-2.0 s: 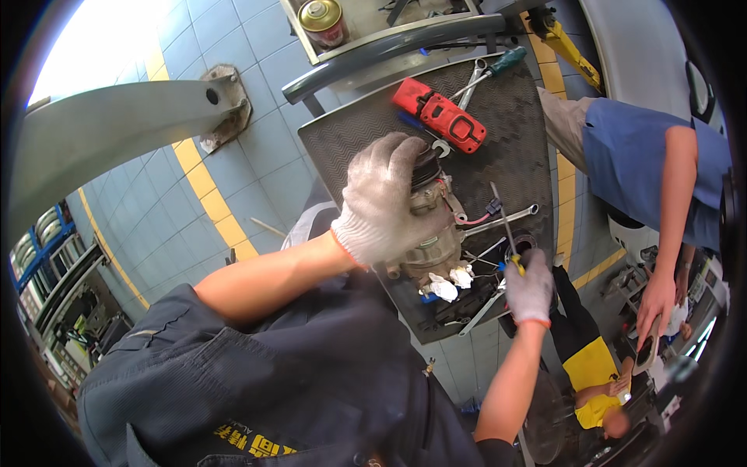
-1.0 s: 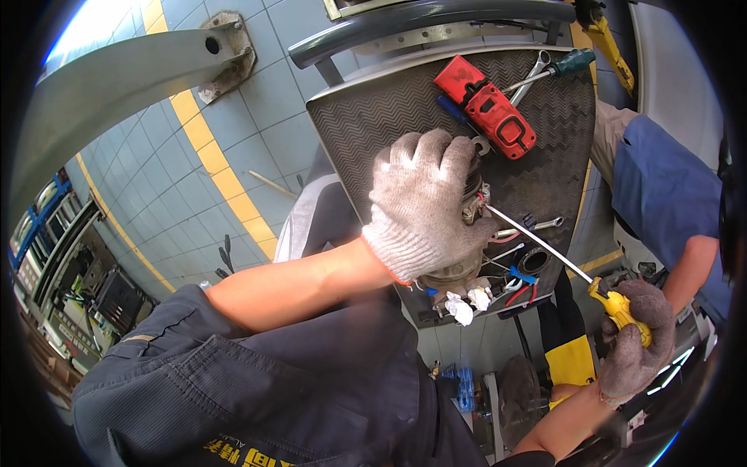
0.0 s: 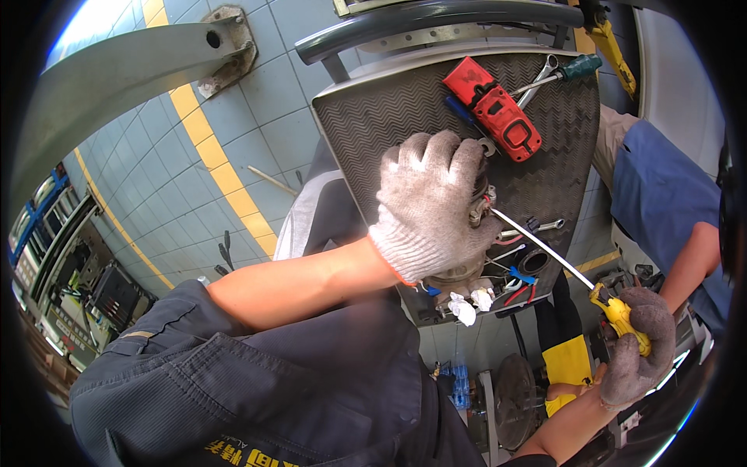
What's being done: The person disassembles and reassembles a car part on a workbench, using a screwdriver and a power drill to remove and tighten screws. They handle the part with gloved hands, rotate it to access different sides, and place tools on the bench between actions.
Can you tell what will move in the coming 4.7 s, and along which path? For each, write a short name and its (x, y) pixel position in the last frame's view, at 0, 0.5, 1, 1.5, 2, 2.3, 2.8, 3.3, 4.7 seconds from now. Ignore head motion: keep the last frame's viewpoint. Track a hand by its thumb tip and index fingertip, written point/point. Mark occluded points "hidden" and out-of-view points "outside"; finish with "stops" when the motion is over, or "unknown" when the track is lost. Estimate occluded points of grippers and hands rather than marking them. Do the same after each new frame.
yellow-handled screwdriver: (581, 278) (584, 272) (580, 264) (582, 261) (582, 259) (590, 256) (579, 265) (581, 256) (576, 261)
right hand: (622, 336)/(635, 311) (615, 329)/(637, 297) (602, 322)/(616, 279) (605, 305)/(618, 269) (620, 309)/(619, 277) (629, 307)/(625, 271) (606, 318)/(608, 284) (606, 320)/(611, 270) (618, 311)/(613, 260)

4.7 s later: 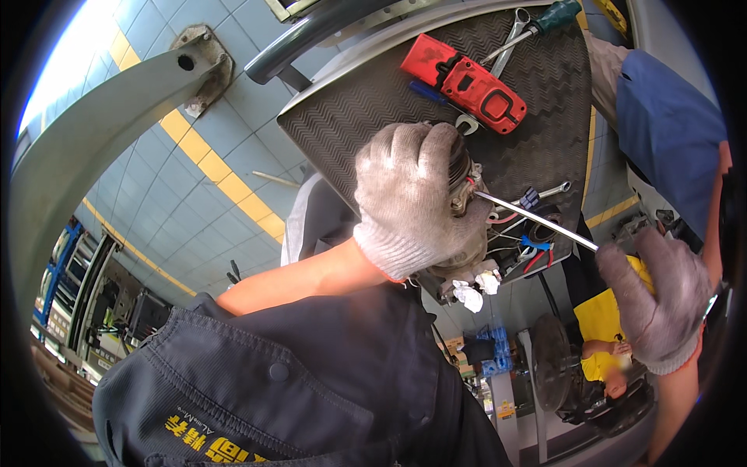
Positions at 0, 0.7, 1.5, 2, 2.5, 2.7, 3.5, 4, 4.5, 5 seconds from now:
car AC compressor with black pulley: (458, 222) (455, 220) (457, 220) (457, 220) (458, 219) (458, 219) (457, 219) (457, 219) (453, 222) (430, 207)
yellow-handled screwdriver: (578, 239) (577, 230) (578, 226) (579, 233) (579, 228) (579, 223) (576, 224) (579, 221) (588, 255) (528, 216)
left hand: (470, 192)/(457, 130) (471, 191)/(456, 131) (473, 189)/(457, 131) (476, 191)/(454, 128) (475, 186)/(460, 129) (473, 189)/(456, 132) (475, 190)/(458, 130) (471, 191)/(455, 131) (459, 199)/(445, 130) (458, 141)/(426, 121)
right hand: (628, 290)/(617, 239) (618, 289)/(619, 252) (635, 275)/(623, 242) (629, 280)/(617, 248) (631, 267)/(621, 242) (626, 262)/(618, 237) (635, 266)/(622, 236) (631, 252)/(627, 221) (584, 277)/(592, 246) (512, 218)/(535, 203)

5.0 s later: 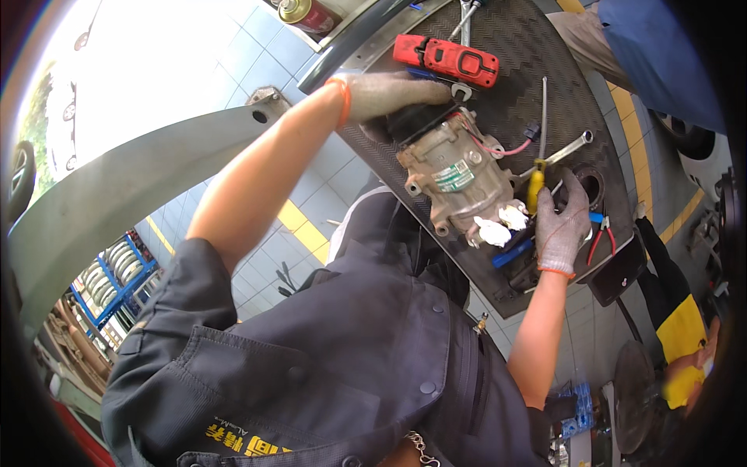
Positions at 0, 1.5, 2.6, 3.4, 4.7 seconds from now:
car AC compressor with black pulley: (453, 173) (444, 157) (462, 198) (480, 185) (484, 184)
yellow-handled screwdriver: (540, 152) (482, 125) hidden hidden hidden
left hand: (446, 96)/(435, 105) (422, 160)/(408, 83) (458, 237)/(463, 119) (453, 224)/(465, 123) (453, 236)/(459, 136)
right hand: (549, 190)/(567, 168) (462, 213)/(477, 182) (495, 234)/(455, 119) (511, 241)/(488, 112) (574, 155)/(552, 129)

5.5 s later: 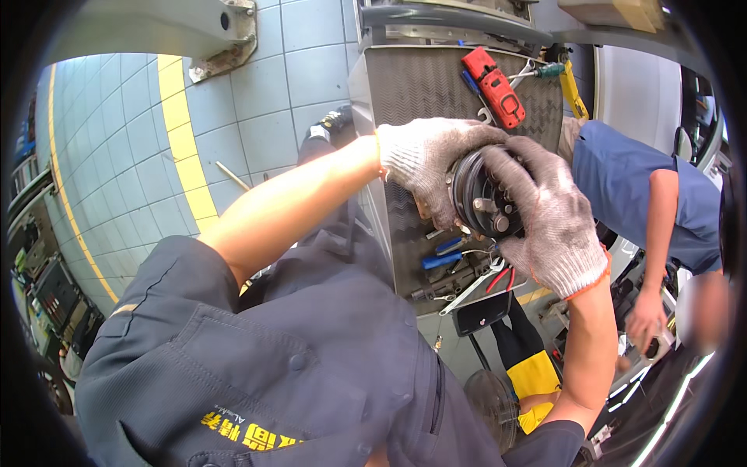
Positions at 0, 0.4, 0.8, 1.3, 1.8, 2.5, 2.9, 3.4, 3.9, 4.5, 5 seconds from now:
right hand: (512, 228)/(491, 156) (506, 233)/(509, 152) (503, 229)/(557, 171) (486, 211)/(501, 136) (516, 234)/(499, 166) (525, 238)/(499, 181) (505, 211)/(516, 181) (519, 226)/(500, 195) (502, 188)/(520, 184) (517, 228)/(496, 189) (528, 224)/(495, 192)

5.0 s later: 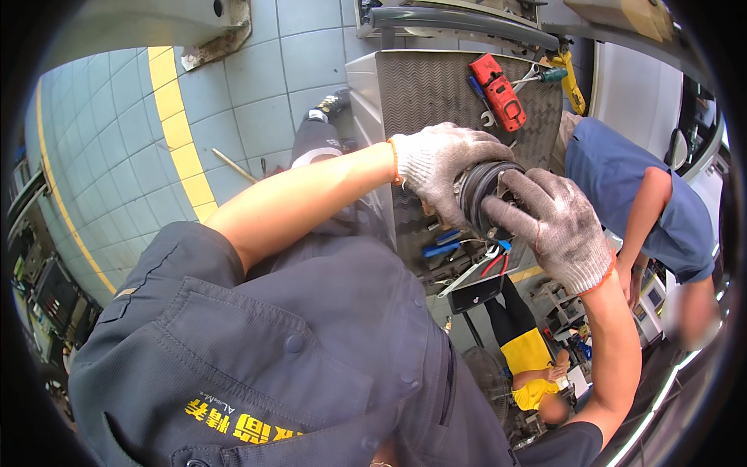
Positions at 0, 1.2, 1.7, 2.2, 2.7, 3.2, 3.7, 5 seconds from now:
car AC compressor with black pulley: (479, 197) (488, 198) (487, 196) (488, 197) (485, 197) (488, 196) (487, 196) (430, 113)
left hand: (455, 219)/(505, 155) (460, 224)/(505, 160) (452, 221)/(505, 158) (452, 219)/(504, 156) (451, 219)/(497, 154) (451, 219)/(500, 152) (447, 216)/(497, 152) (426, 69)/(442, 35)
right hand: (523, 230)/(496, 203) (531, 223)/(530, 207) (490, 241)/(488, 231) (497, 254)/(494, 245) (528, 194)/(525, 182) (498, 245)/(495, 235) (509, 241)/(508, 232) (421, 168)/(432, 146)

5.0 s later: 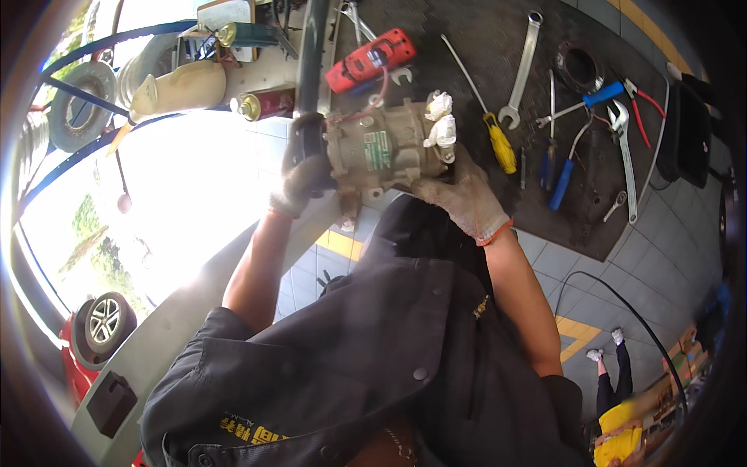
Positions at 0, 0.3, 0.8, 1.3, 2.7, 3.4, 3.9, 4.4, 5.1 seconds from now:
car AC compressor with black pulley: (376, 148) (379, 150) (393, 160) (440, 157) (464, 167) (457, 168) (431, 163) stops
left hand: (319, 160)/(315, 114) (325, 159)/(330, 128) (343, 166)/(350, 146) (387, 132)/(400, 111) (443, 158)/(441, 122) (456, 132)/(447, 107) (408, 97)/(411, 105) (414, 104)/(423, 99) (416, 122)/(427, 119)
right hand: (415, 184)/(431, 139) (400, 161)/(423, 121) (421, 170)/(434, 142) (457, 179)/(470, 164) (517, 168)/(521, 139) (503, 165)/(514, 135) (505, 165)/(515, 137) (436, 130)/(442, 114) (440, 132)/(440, 121)

